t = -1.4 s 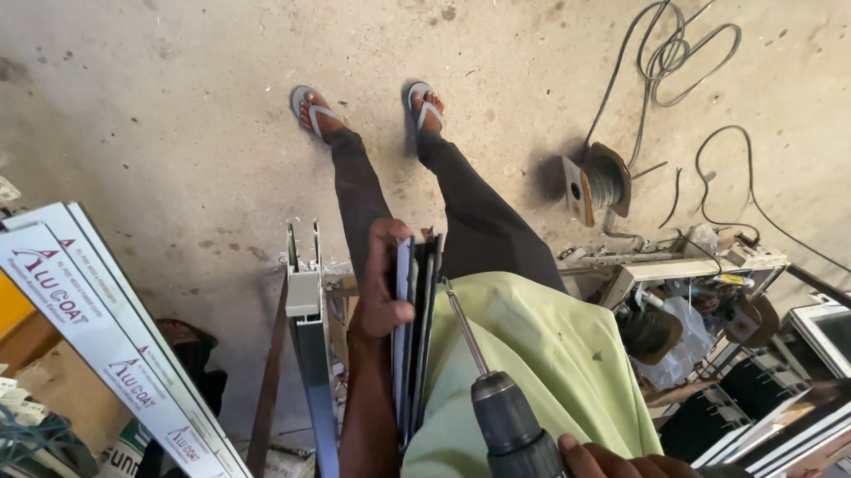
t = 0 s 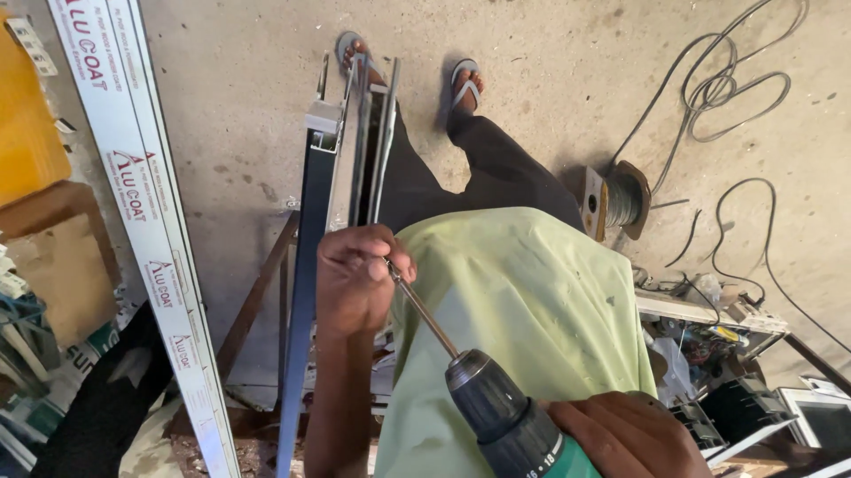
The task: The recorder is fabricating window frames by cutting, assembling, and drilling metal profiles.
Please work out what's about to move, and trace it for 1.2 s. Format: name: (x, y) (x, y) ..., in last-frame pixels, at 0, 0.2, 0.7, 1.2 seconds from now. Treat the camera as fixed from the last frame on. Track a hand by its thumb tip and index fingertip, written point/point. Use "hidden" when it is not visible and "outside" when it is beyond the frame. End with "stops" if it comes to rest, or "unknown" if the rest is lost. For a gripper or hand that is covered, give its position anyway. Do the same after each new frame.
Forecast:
green and black cordless drill: (512, 425) (515, 425) (543, 414) (583, 402)
dark grooved aluminium profile: (364, 179) (364, 179) (368, 236) (405, 230)
small silver screw: (391, 267) (382, 257) (412, 234) (477, 217)
left hand: (381, 272)/(381, 249) (374, 266)/(387, 241) (392, 271)/(352, 243) (459, 203)/(424, 110)
right hand: (572, 444)/(565, 400) (565, 436)/(564, 393) (591, 434)/(588, 385) (653, 429)/(640, 388)

